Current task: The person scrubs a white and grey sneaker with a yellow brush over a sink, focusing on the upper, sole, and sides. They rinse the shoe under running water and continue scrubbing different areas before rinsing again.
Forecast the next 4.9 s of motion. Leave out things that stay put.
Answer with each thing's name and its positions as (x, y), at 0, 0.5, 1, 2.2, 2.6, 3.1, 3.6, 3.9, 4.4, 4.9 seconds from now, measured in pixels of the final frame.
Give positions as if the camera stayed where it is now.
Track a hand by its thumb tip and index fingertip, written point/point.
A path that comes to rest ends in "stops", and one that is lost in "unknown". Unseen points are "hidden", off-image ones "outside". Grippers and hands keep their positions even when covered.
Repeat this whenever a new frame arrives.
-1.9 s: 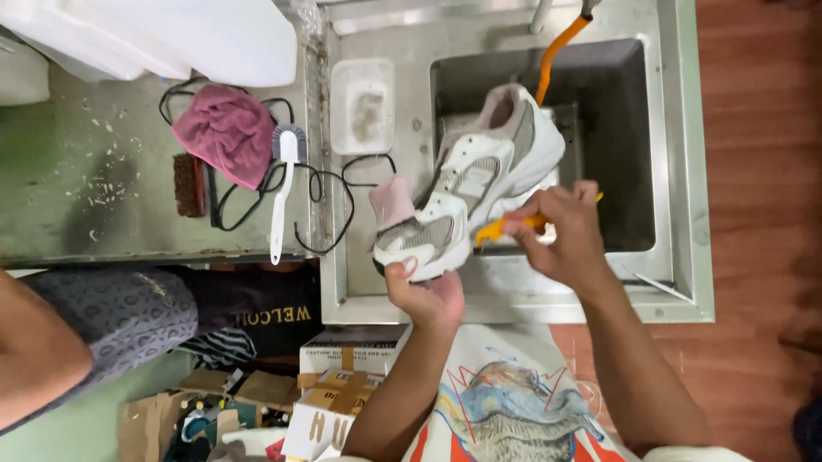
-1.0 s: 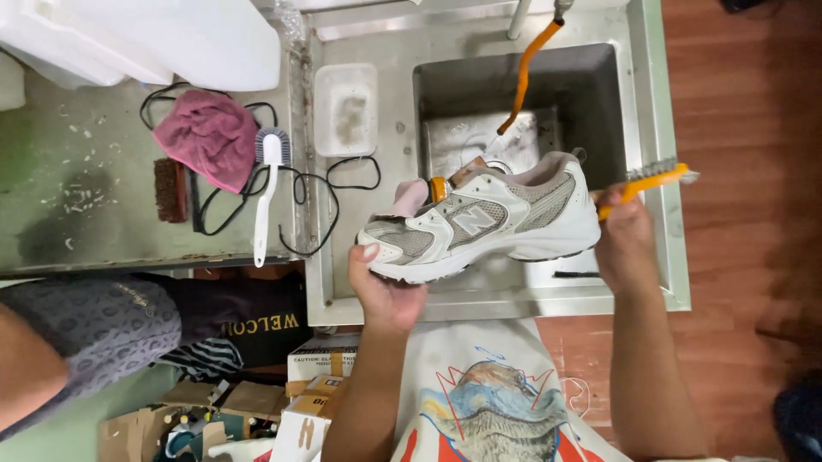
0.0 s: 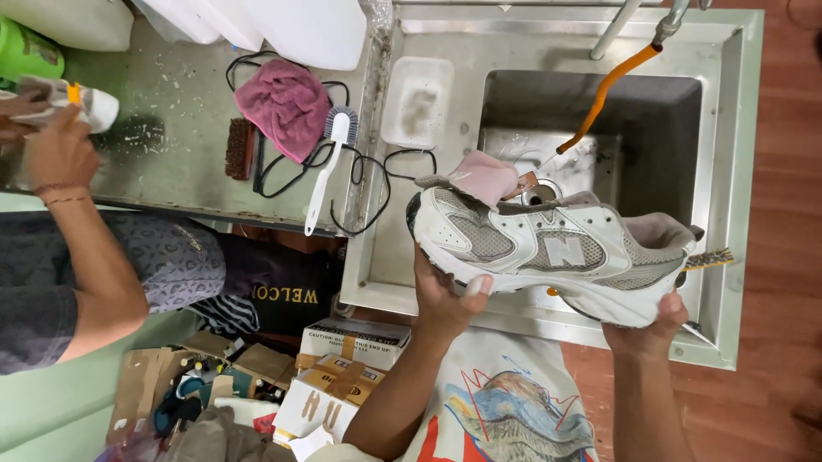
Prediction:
white and grey sneaker: (555, 250) (540, 237) (543, 325) (546, 323) (541, 314) (536, 311) (534, 311) (534, 312) (537, 305) (527, 287)
yellow scrub brush with black grip: (687, 263) (644, 300) (795, 312) (730, 203) (647, 272) (667, 210) (677, 211) (689, 211) (699, 168) (686, 173)
left hand: (482, 279)/(443, 217) (537, 248)/(454, 176) (538, 340)/(544, 206) (534, 335)/(554, 220) (533, 324)/(548, 209) (528, 319)/(537, 208) (525, 320)/(537, 207) (525, 319)/(533, 206) (527, 317)/(531, 207) (521, 298)/(522, 187)
right hand: (670, 290)/(633, 226) (685, 317)/(630, 261) (720, 324)/(747, 289) (628, 233)/(650, 231) (594, 264)/(608, 262) (601, 216)/(621, 216) (614, 210)/(627, 210) (608, 223)/(627, 217) (609, 202)/(627, 202) (600, 191)/(617, 191)

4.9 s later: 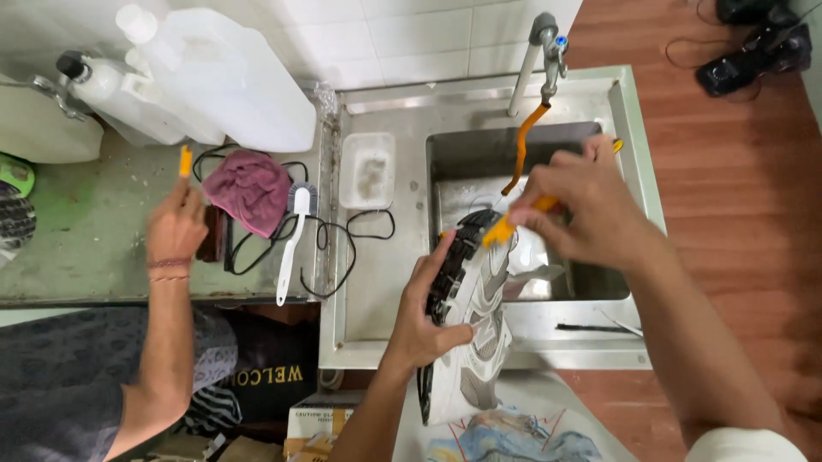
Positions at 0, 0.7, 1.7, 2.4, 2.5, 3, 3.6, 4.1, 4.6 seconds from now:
white and grey sneaker: (470, 318) (474, 319) (485, 318) (478, 317) (475, 312) (458, 281) (464, 260) (487, 239) (509, 260)
yellow scrub brush with black grip: (543, 204) (523, 212) (540, 191) (587, 171) (581, 191) (543, 317) (513, 298) stops
orange tap hose: (521, 146) (521, 146) (521, 146) (521, 146) (521, 146) (521, 146) (521, 146) (517, 179) (566, 184)
left hand: (468, 329)/(449, 233) (469, 321)/(449, 226) (479, 321)/(463, 228) (477, 328)/(455, 224) (476, 321)/(447, 221) (445, 268)/(419, 244) (435, 248)/(477, 243) (466, 233)/(494, 230) (498, 256)/(519, 254)
right hand: (505, 226)/(520, 224) (483, 245)/(499, 243) (500, 217)/(517, 213) (580, 162)/(578, 172) (585, 181)/(577, 186) (503, 339)/(499, 313) (547, 204)/(561, 173) (530, 224)/(529, 216) (587, 245)/(585, 240)

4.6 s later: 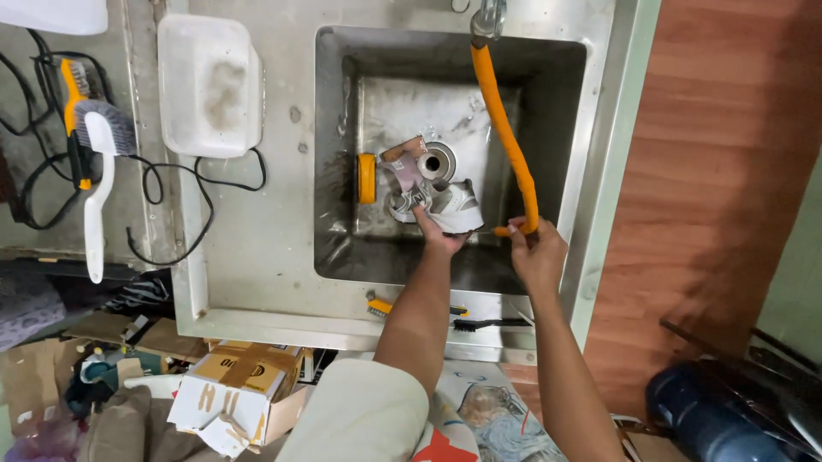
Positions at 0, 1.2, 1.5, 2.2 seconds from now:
orange tap hose: (510, 144) (511, 140) (505, 137) (495, 133)
left hand: (421, 200)/(449, 194) (422, 197)/(454, 202) (419, 196)/(451, 197) (429, 184)/(459, 199)
right hand: (515, 229)/(513, 223) (501, 223)/(500, 218) (491, 224)/(491, 219) (475, 226)/(477, 222)

